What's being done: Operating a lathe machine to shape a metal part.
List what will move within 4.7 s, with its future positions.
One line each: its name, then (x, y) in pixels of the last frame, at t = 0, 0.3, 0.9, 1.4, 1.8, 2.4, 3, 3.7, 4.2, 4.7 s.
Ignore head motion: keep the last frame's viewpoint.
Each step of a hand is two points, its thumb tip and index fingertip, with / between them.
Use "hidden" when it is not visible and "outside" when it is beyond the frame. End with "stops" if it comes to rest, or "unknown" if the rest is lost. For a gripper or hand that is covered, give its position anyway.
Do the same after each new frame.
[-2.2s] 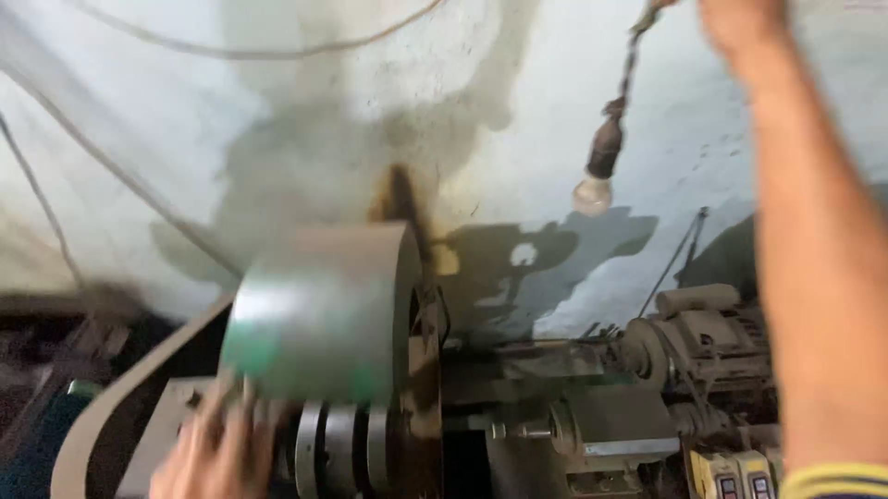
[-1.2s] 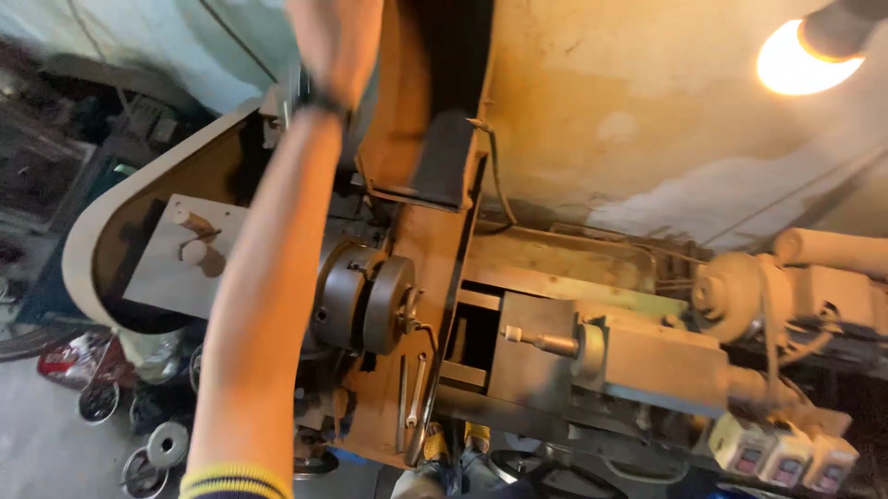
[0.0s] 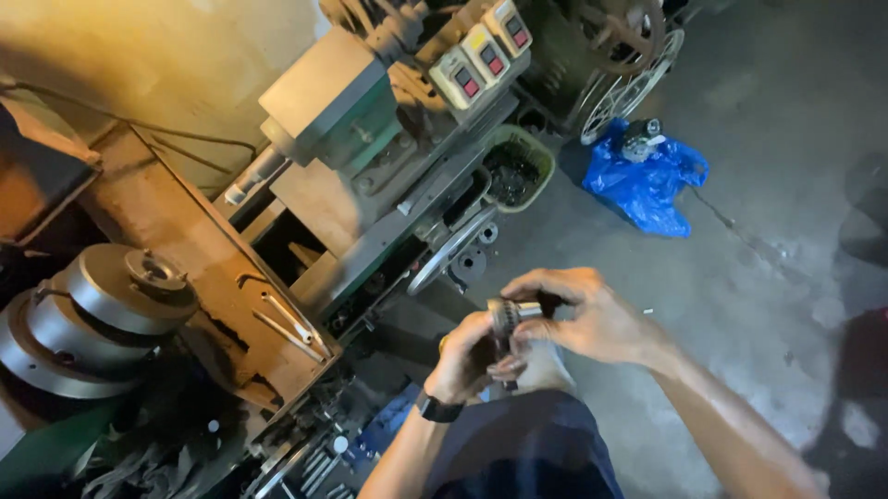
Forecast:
steel connecting rod: (502, 353) (608, 310) (672, 214) (460, 347) (424, 385) (274, 345) (253, 279) (255, 264) (246, 252) (233, 258)
steel pin with needle bearing: (516, 313) (621, 275) (664, 168) (448, 223) (91, 342) (45, 347) stops
left hand: (483, 312)/(514, 342) (593, 271)/(608, 313) (638, 184)/(675, 215) (428, 355)/(451, 342) (427, 377)/(419, 367) (264, 339)/(274, 332) (249, 276)/(265, 274) (248, 273)/(262, 270) (233, 254)/(210, 239) (229, 255)/(212, 243)
right hand: (519, 337)/(509, 300) (617, 297)/(617, 263) (675, 185)/(654, 161) (450, 241)/(433, 232) (83, 372)/(76, 356) (145, 374)/(113, 370) (209, 197)/(212, 196) (257, 245)/(241, 240) (269, 248)/(251, 245) (262, 245)/(252, 248)

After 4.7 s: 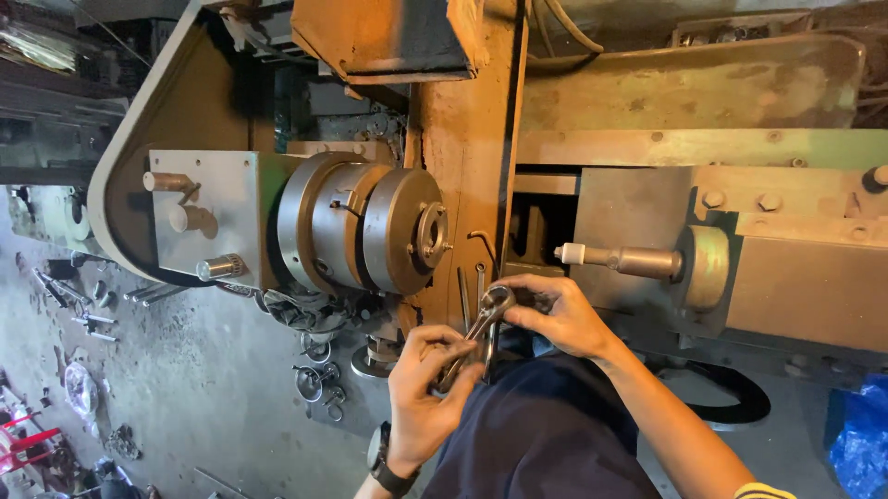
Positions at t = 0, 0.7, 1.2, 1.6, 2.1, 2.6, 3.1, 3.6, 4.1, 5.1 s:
steel connecting rod: (472, 337) (371, 236) (391, 217) (384, 223) (391, 230) (395, 228) (400, 229) (397, 229) (393, 231) (412, 203)
left hand: (476, 367)/(469, 338) (378, 241)/(371, 223) (408, 224)/(398, 181) (390, 227)/(392, 208) (385, 241)/(385, 220) (389, 241)/(387, 218) (394, 247)/(388, 214) (390, 241)/(385, 217) (386, 242)/(378, 223) (458, 172)/(455, 168)
right hand: (509, 318)/(493, 290) (503, 319)/(493, 320) (498, 305)/(491, 306) (439, 258)/(449, 200) (420, 268)/(426, 177) (422, 267)/(425, 178) (424, 265)/(423, 182) (426, 266)/(424, 183) (424, 268)/(423, 186) (451, 240)/(470, 167)

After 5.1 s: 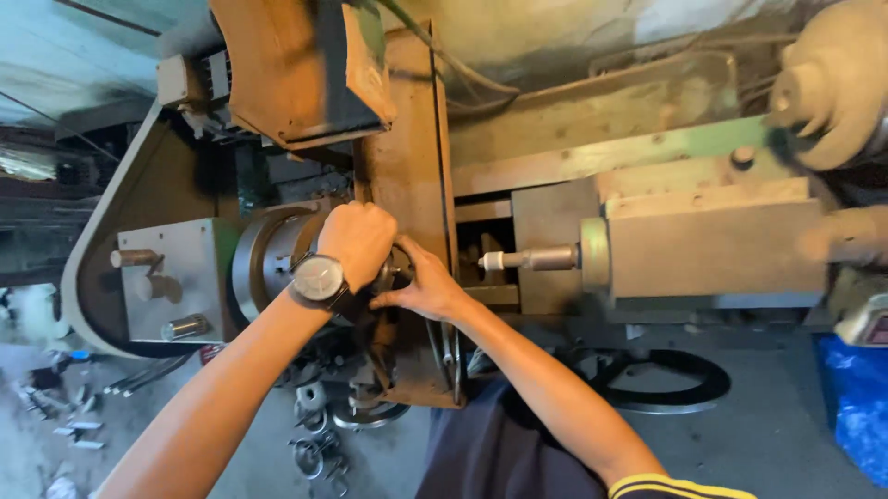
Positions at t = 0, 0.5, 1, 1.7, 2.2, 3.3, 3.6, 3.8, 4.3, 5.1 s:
round lathe chuck: (298, 261) (298, 261) (298, 261) (298, 261) (298, 261) (298, 261) (298, 261) (312, 273) (331, 270) (332, 275)
small combination wrench: (447, 344) (447, 344) (447, 344) (447, 344) (447, 344) (447, 344) (447, 344) (447, 344) (470, 347) (448, 324)
left hand: (374, 242)/(372, 238) (383, 247)/(382, 235) (398, 260)/(394, 244) (388, 290)/(382, 276) (395, 286)/(394, 260) (404, 288)/(398, 264) (398, 289)/(400, 255) (291, 265)/(279, 241) (282, 254)/(274, 245) (285, 258)/(279, 257)
right hand: (373, 306)/(385, 236) (375, 302)/(386, 238) (386, 293)/(389, 246) (386, 294)/(388, 236) (389, 290)/(397, 239) (400, 275)/(409, 265) (430, 262)/(431, 260) (459, 259)/(465, 259) (474, 281)/(477, 259) (476, 307)/(480, 270)

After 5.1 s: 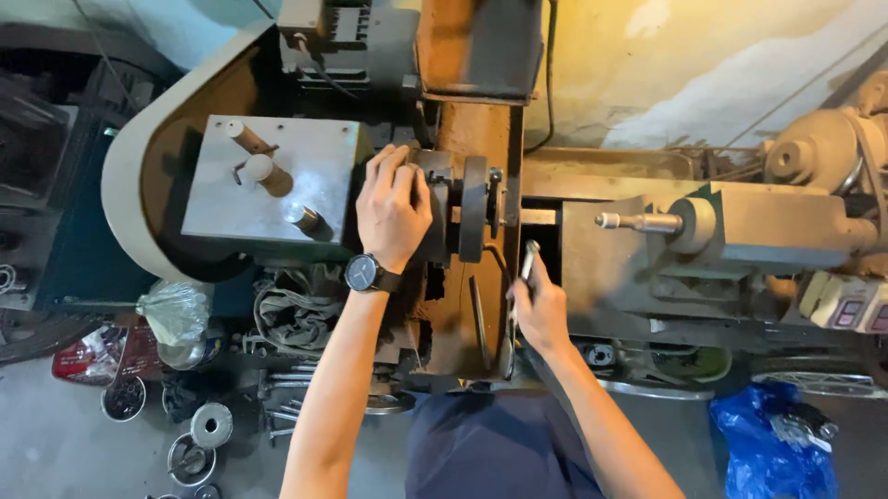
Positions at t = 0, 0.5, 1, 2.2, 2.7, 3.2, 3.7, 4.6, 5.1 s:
small combination wrench: (524, 274) (506, 235) (508, 231) (505, 223) (502, 222) (515, 233) (507, 217) (519, 233) (498, 223)
left hand: (419, 173)/(414, 171) (412, 164)/(385, 137) (413, 166)/(390, 138) (413, 171)/(392, 150) (409, 194)/(380, 165) (407, 205)/(378, 175) (416, 176)/(387, 148) (409, 248)/(369, 227) (406, 169)/(381, 146)
right hand: (521, 281)/(529, 249) (500, 254)/(509, 212) (504, 249)/(507, 213) (504, 249)/(509, 211) (490, 256)/(503, 231) (507, 249)/(511, 220) (507, 251)/(509, 212) (510, 246)/(509, 221) (499, 250)/(498, 219)

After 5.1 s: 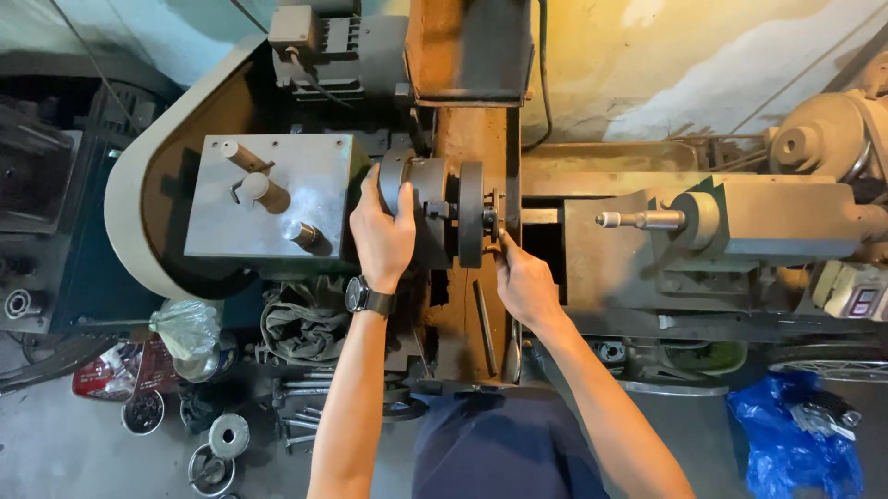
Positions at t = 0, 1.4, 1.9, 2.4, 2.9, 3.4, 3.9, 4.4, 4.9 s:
round lathe chuck: (433, 212) (431, 210) (435, 209) (435, 206) (447, 190) (394, 221) (367, 226) (445, 206) (388, 218)
small combination wrench: (499, 236) (508, 242) (502, 236) (514, 256) (507, 279) (574, 250) stops
straight steel bar: (484, 328) (484, 328) (484, 328) (484, 328) (491, 325) (562, 284) (534, 285) (551, 269) (561, 118)
left hand: (406, 187)/(381, 166) (406, 200)/(378, 177) (408, 173)/(379, 142) (406, 175)/(387, 157) (419, 162)/(399, 144) (396, 158)/(363, 164) (371, 304)/(345, 291) (391, 156)/(384, 131) (380, 145)/(361, 150)
right hand: (502, 263)/(501, 231) (503, 262)/(510, 233) (504, 259)/(507, 228) (502, 262)/(506, 240) (484, 302)/(495, 299) (552, 289)/(549, 286) (529, 284)/(527, 287) (543, 268)/(540, 271) (536, 109)/(529, 125)

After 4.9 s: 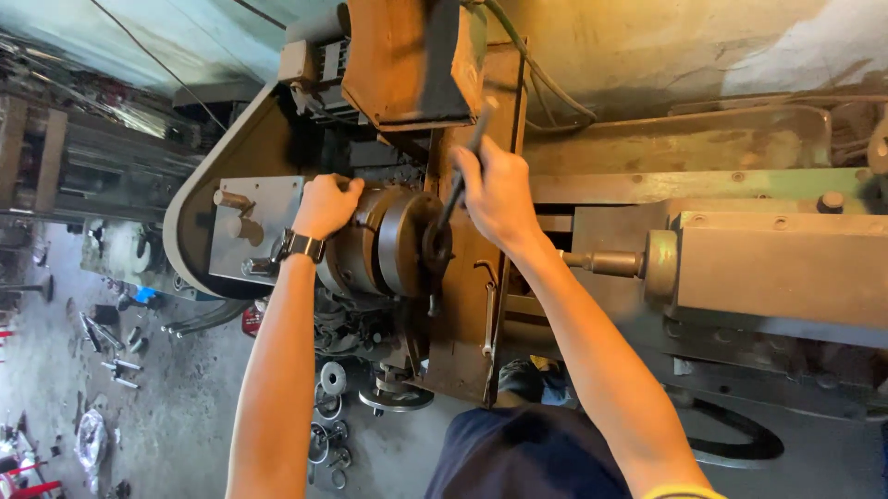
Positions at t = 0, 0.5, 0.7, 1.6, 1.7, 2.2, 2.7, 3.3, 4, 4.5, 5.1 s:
straight steel bar: (465, 166) (437, 152) (444, 153) (503, 114) (500, 116) (465, 138) (466, 124) (448, 128) (404, 144) (408, 141) (433, 134)
left hand: (360, 179)/(351, 181) (368, 181)/(354, 184) (368, 182)/(354, 185) (353, 301)/(334, 287) (325, 243)/(304, 226) (357, 179)/(347, 174) (352, 268)/(330, 261) (335, 196)/(330, 182) (352, 180)/(337, 184) (351, 177)/(336, 182) (363, 297)/(345, 289)
right hand: (457, 148)/(460, 163) (435, 131)/(439, 139) (441, 133)/(450, 144) (495, 99)/(495, 114) (492, 101)/(491, 117) (453, 130)/(459, 142) (455, 112)/(461, 130) (434, 114)/(446, 124) (391, 153)/(417, 158) (392, 148)/(411, 154) (422, 121)/(435, 131)

